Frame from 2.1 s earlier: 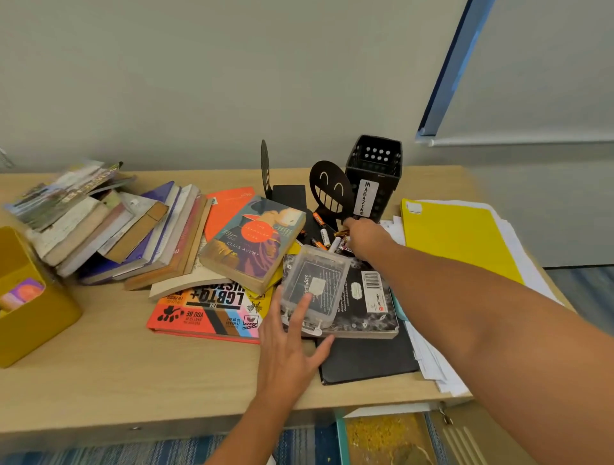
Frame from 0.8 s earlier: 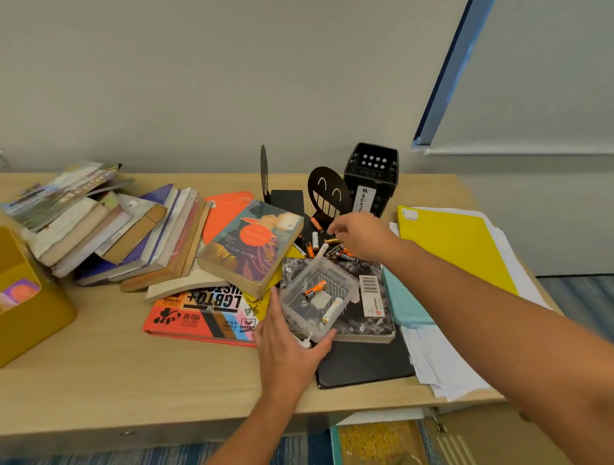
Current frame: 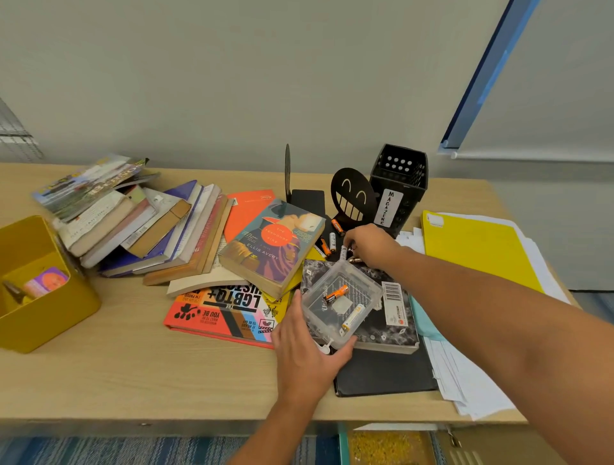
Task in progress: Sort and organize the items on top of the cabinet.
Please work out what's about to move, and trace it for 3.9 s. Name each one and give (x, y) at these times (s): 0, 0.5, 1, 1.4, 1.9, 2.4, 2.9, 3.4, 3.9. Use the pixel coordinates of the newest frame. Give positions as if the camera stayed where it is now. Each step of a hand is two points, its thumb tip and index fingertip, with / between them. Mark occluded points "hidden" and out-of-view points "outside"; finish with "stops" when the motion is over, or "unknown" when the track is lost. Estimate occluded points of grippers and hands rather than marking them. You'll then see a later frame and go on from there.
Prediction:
clear plastic container: (341, 303) (342, 303) (343, 303) (328, 307) (342, 303) stops
white battery: (333, 241) (333, 241) (333, 241) (333, 241) (333, 241) (332, 245) (331, 250) (343, 319) (343, 319)
right hand: (361, 250)/(348, 241) (367, 258)/(358, 247) (346, 234)/(340, 215) (332, 312)/(334, 298) (343, 233)/(346, 240) (335, 246)/(343, 240) (343, 259)/(340, 254) (349, 237)/(341, 237) (334, 259)/(325, 250)

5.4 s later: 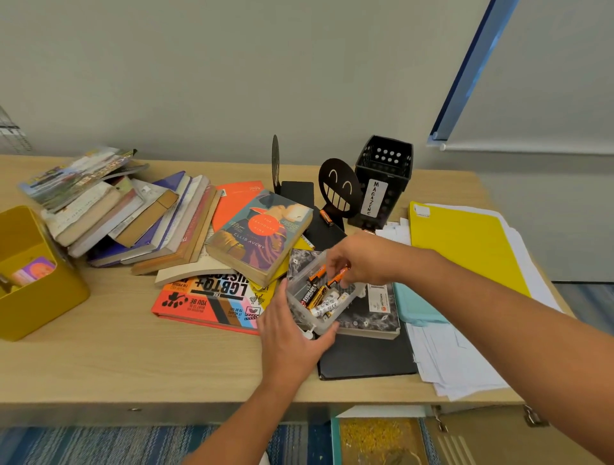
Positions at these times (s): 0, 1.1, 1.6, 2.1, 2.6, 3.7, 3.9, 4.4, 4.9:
orange and black battery: (337, 278) hidden hidden (338, 294) hidden hidden hidden hidden (337, 283)
right hand: (340, 285)/(329, 276) (328, 267)/(321, 269) (343, 278)/(322, 279) (342, 281)/(332, 282) (335, 307)/(345, 300) (338, 266)/(336, 257) (337, 272)/(325, 261) (336, 286)/(318, 273) (353, 224)/(355, 229)

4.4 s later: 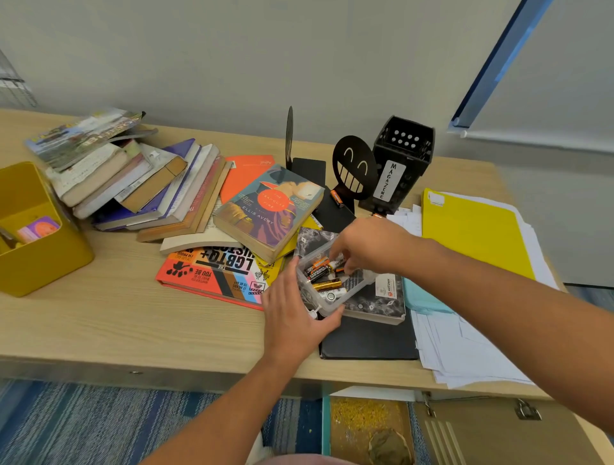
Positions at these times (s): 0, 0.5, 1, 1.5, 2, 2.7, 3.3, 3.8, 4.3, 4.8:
orange and black battery: (337, 197) (337, 197) (334, 194) (340, 220) (348, 256) (345, 267) (342, 276) (345, 259) stops
right hand: (344, 268)/(326, 253) (367, 206)/(367, 211) (340, 217)/(333, 197) (343, 217)/(353, 217) (357, 252)/(349, 245) (323, 298)/(319, 297) (343, 271)/(341, 277) (394, 225)/(387, 223) (378, 231)/(373, 217) (367, 221)/(360, 210)

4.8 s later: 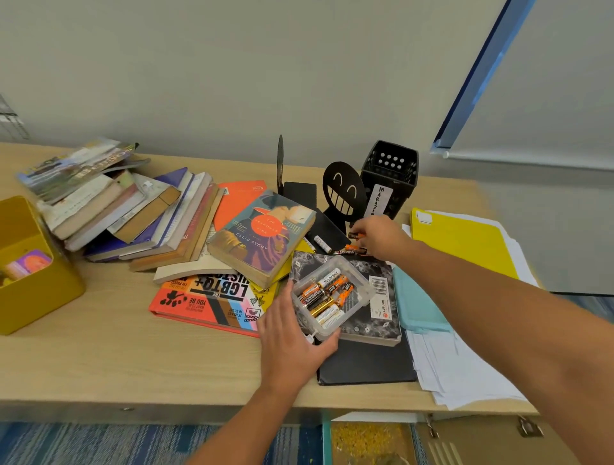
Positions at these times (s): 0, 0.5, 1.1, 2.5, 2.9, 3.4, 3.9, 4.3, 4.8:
white battery: (322, 244) (322, 244) (322, 244) (347, 307) (353, 305) (353, 305) (353, 305) (353, 305) hidden
orange and black battery: (356, 248) (356, 248) (356, 248) (356, 248) (356, 248) hidden hidden hidden (334, 290)
black and silver battery: hidden hidden hidden hidden hidden hidden (326, 251) (328, 234) (322, 311)
right hand: (359, 242)/(351, 232) (353, 298)/(343, 297) (324, 227)/(334, 232) (352, 296)/(348, 298) (363, 249)/(361, 240) (328, 250)/(337, 249) (334, 247)/(336, 251) (331, 225)/(338, 240) (326, 312)/(325, 295)

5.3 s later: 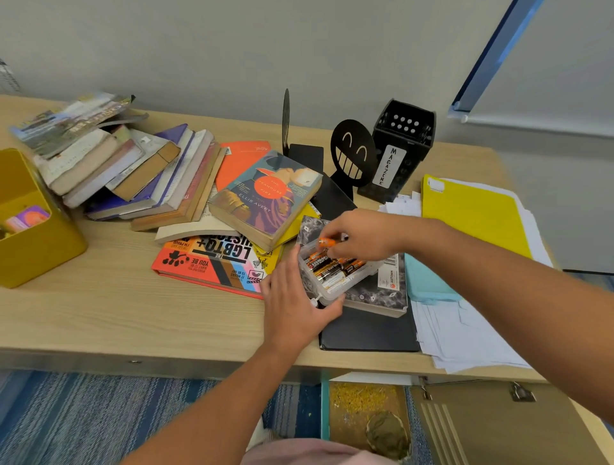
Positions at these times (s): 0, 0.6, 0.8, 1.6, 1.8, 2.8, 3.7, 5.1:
paperback with orange circle on cover: (266, 197) (266, 197) (266, 197) (266, 197) (266, 197) (248, 210) (242, 221) (242, 221)
orange and black battery: (329, 243) (337, 258) (340, 263) (336, 281) stops
black and silver battery: hidden hidden hidden hidden hidden (322, 199) hidden (332, 182)
orange and black battery: hidden hidden hidden hidden hidden (305, 181) hidden (359, 176)
right hand: (325, 254)/(319, 251) (344, 245)/(323, 232) (345, 276)/(320, 263) (348, 221)/(354, 228) (319, 197)/(323, 204) (325, 189)/(306, 191) (315, 169)/(316, 183) (338, 186)/(344, 193)

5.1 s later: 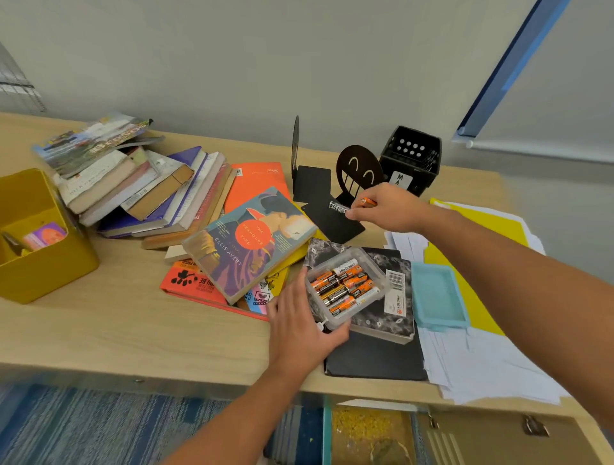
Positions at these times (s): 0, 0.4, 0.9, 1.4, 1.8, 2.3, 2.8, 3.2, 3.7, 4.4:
black and silver battery: (340, 207) (349, 244) (361, 294) (363, 292) stops
orange and black battery: (366, 202) (369, 256) (361, 264) (368, 260) (352, 259) (352, 284) stops
right hand: (345, 211)/(351, 218) (358, 277)/(389, 268) (358, 288)/(352, 285) (364, 286)/(363, 281) (352, 259)/(351, 268) (363, 285)/(344, 278) (357, 279)/(344, 259) (354, 266)/(353, 255) (358, 292)/(345, 283) (342, 257)/(336, 248)

